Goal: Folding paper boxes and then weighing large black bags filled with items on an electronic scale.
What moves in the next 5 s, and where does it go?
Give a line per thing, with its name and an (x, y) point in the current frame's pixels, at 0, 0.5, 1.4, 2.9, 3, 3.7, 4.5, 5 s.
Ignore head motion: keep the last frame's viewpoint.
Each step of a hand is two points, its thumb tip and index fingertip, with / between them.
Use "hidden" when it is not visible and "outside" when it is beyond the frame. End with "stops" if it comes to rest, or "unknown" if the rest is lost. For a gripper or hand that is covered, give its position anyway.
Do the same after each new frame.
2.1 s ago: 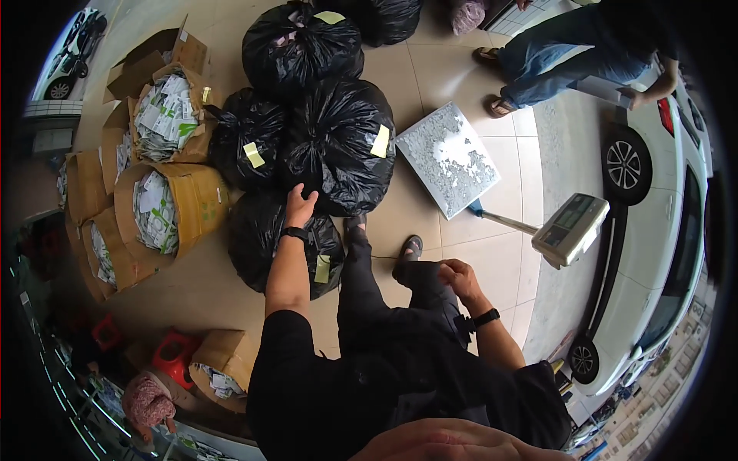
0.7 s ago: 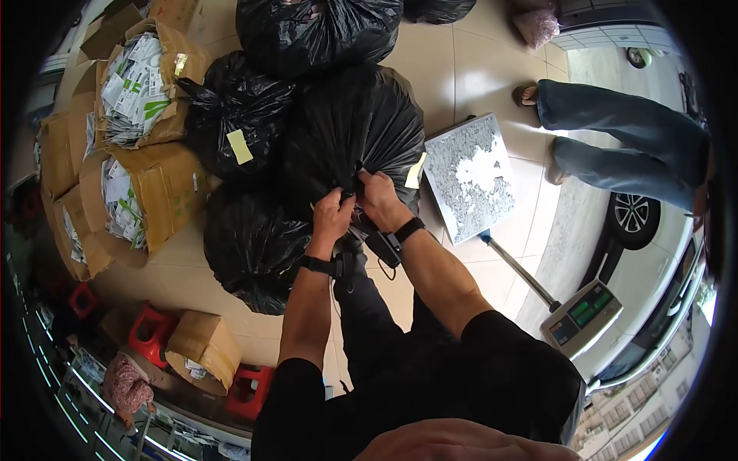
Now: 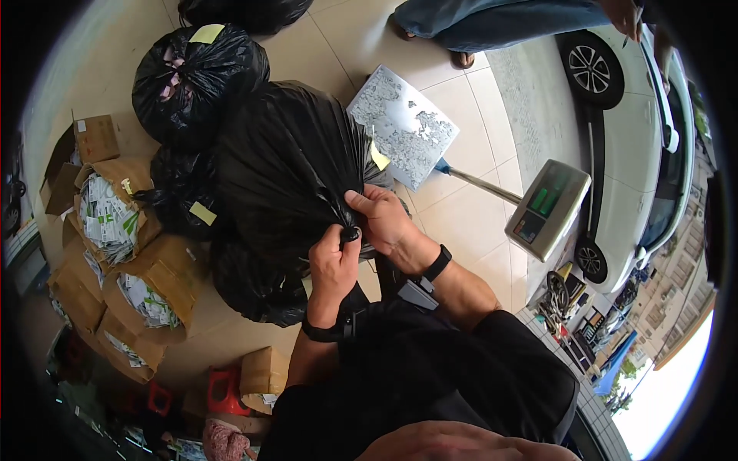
large black bag with yellow label: (294, 167) (401, 140) (405, 132) (403, 162) stops
left hand: (357, 231)/(352, 237) (447, 187)/(439, 192) (376, 203)/(367, 186) (322, 344)/(320, 340) (321, 344)/(320, 340) (322, 344)/(321, 341) (306, 335)/(303, 331) (305, 337)/(304, 334)
right hand: (349, 193)/(342, 198) (447, 158)/(445, 162) (437, 135)/(438, 139) (439, 298)/(437, 292) (438, 299)/(436, 293) (437, 297)/(434, 291) (429, 284)/(426, 279) (427, 271)/(424, 269)

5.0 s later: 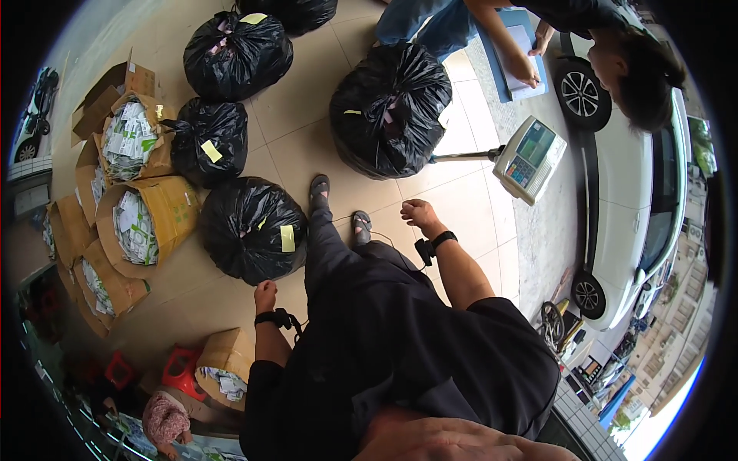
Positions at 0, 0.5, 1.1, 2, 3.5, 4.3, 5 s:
large black bag with yellow label: (391, 109) (391, 109) (391, 109) (391, 109) (391, 109) (385, 98) (388, 130)
left hand: (273, 282)/(273, 280) (250, 229)/(249, 227) (258, 245)/(256, 242) (268, 240)/(267, 239) (270, 245)/(269, 243) (356, 129)/(353, 119) (351, 139)/(337, 141)
right hand: (405, 204)/(402, 206) (389, 187)/(387, 190) (384, 182)/(382, 186) (399, 219)/(396, 221) (402, 224)/(398, 226) (385, 93)/(381, 98) (410, 165)/(406, 170)

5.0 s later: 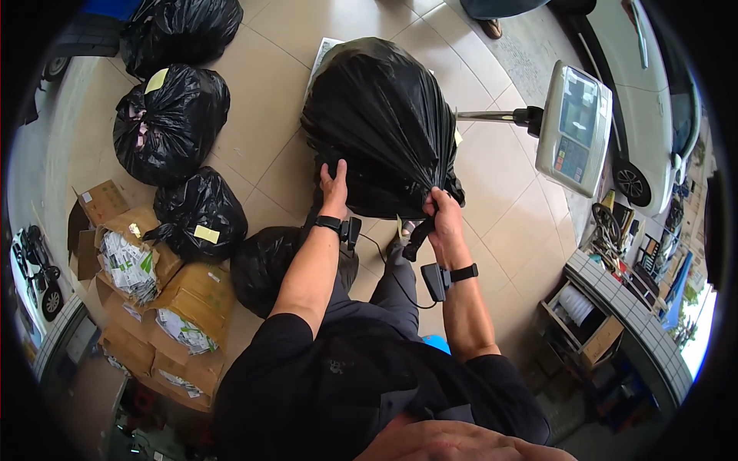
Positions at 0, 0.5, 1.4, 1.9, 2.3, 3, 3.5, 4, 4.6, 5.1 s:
large black bag with yellow label: (381, 127) (416, 218) (427, 218) (434, 212) stops
large black bag with yellow label: (268, 267) (268, 267) (290, 274) (284, 275) (286, 264) (370, 87) (421, 40) (421, 48) (387, 63) (387, 63)
left hand: (342, 166)/(326, 167) (405, 246)/(392, 249) (288, 291)/(280, 297) (291, 294)/(294, 295) (300, 307)/(306, 311) (415, 127)/(393, 134) (461, 47)/(453, 46) (442, 55)/(443, 40) (296, 179)/(288, 166) (238, 291)/(239, 290)
right hand: (432, 188)/(430, 199) (461, 262)/(462, 270) (463, 266)/(461, 272) (461, 253)/(463, 253) (388, 239)/(391, 235) (424, 144)/(411, 156) (457, 93)/(446, 97) (458, 177)/(454, 182) (433, 260)/(429, 261) (423, 280)/(422, 281)

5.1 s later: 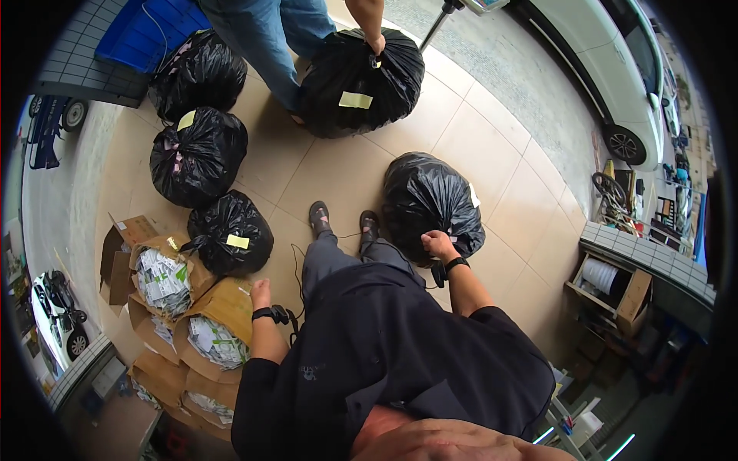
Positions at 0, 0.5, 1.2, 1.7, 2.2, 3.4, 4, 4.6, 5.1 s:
left hand: (268, 277)/(269, 278) (284, 298)/(284, 298) (284, 301)/(284, 301) (288, 303)/(288, 302) (287, 302)/(287, 301) (281, 297)/(280, 296) (285, 302)/(284, 301) stops
right hand: (423, 237)/(424, 240) (437, 244)/(439, 246) (427, 237)/(428, 238) (427, 240)/(429, 241) unknown

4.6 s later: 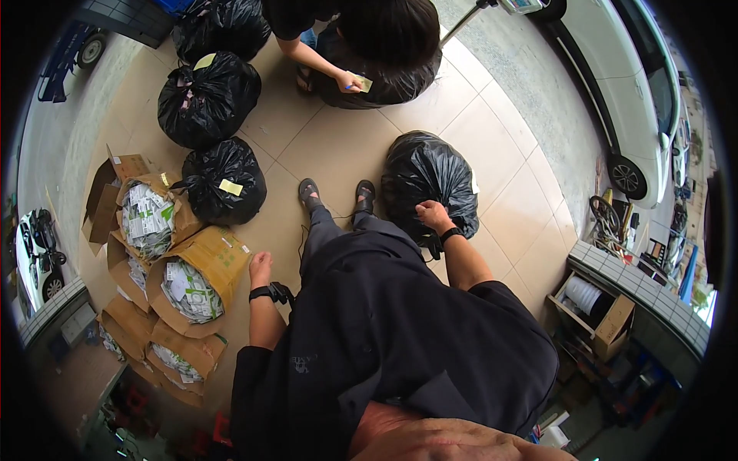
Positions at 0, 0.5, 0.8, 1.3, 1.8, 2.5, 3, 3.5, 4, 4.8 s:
large black bag with yellow label: (378, 76) (378, 76) (378, 76) (378, 76) outside outside outside (369, 157) (367, 230) (366, 250)
left hand: (267, 253)/(267, 253) (269, 255)/(269, 255) (268, 255)/(267, 256) (252, 231)/(252, 232) (268, 197)/(265, 198) (287, 162)/(283, 164) (274, 102)/(275, 102) (294, 161)/(296, 155) (265, 156)/(264, 151) (203, 181)/(198, 181)
right hand: (416, 207)/(417, 209) (415, 207)/(417, 209) (412, 205)/(413, 208) (404, 155)/(403, 158) (390, 61)/(389, 67) (383, 37)/(381, 38) (382, 79)/(376, 85) (357, 222)/(350, 229) (352, 281)/(351, 289) (372, 200)/(373, 201)

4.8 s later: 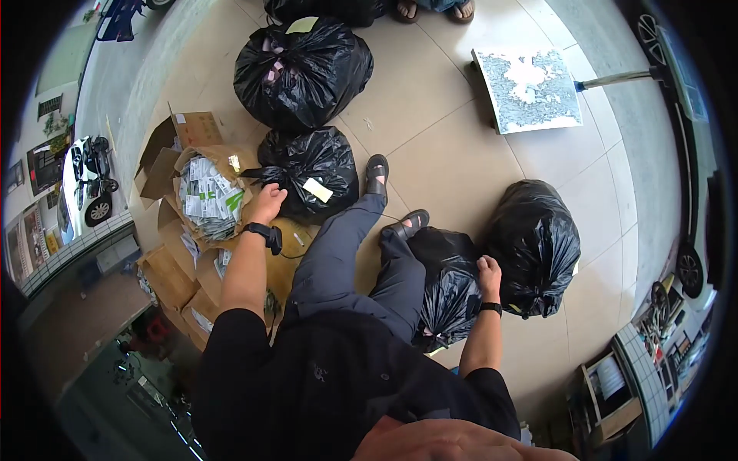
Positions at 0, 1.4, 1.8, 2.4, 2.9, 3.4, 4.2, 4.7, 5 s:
large black bag with pink contents: (302, 73) (300, 61) (318, 69) (323, 70) (350, 53) (505, 70) (570, 75) (556, 83) (550, 80)
left hand: (285, 190)/(278, 185) (273, 78)/(278, 79) (295, 66)/(304, 68) (297, 78)/(304, 81) (302, 49)/(309, 57) (464, 10)/(473, 17) (578, 43)/(582, 55) (559, 52)/(558, 60) (522, 63)/(520, 73)
right hand: (481, 263)/(481, 261) (468, 201)/(472, 204) (502, 213)/(503, 214) (493, 233)/(494, 232) (480, 240)/(479, 242) (530, 236)/(527, 236) (509, 294)/(503, 293) (523, 278)/(519, 276) (514, 280)/(510, 278)

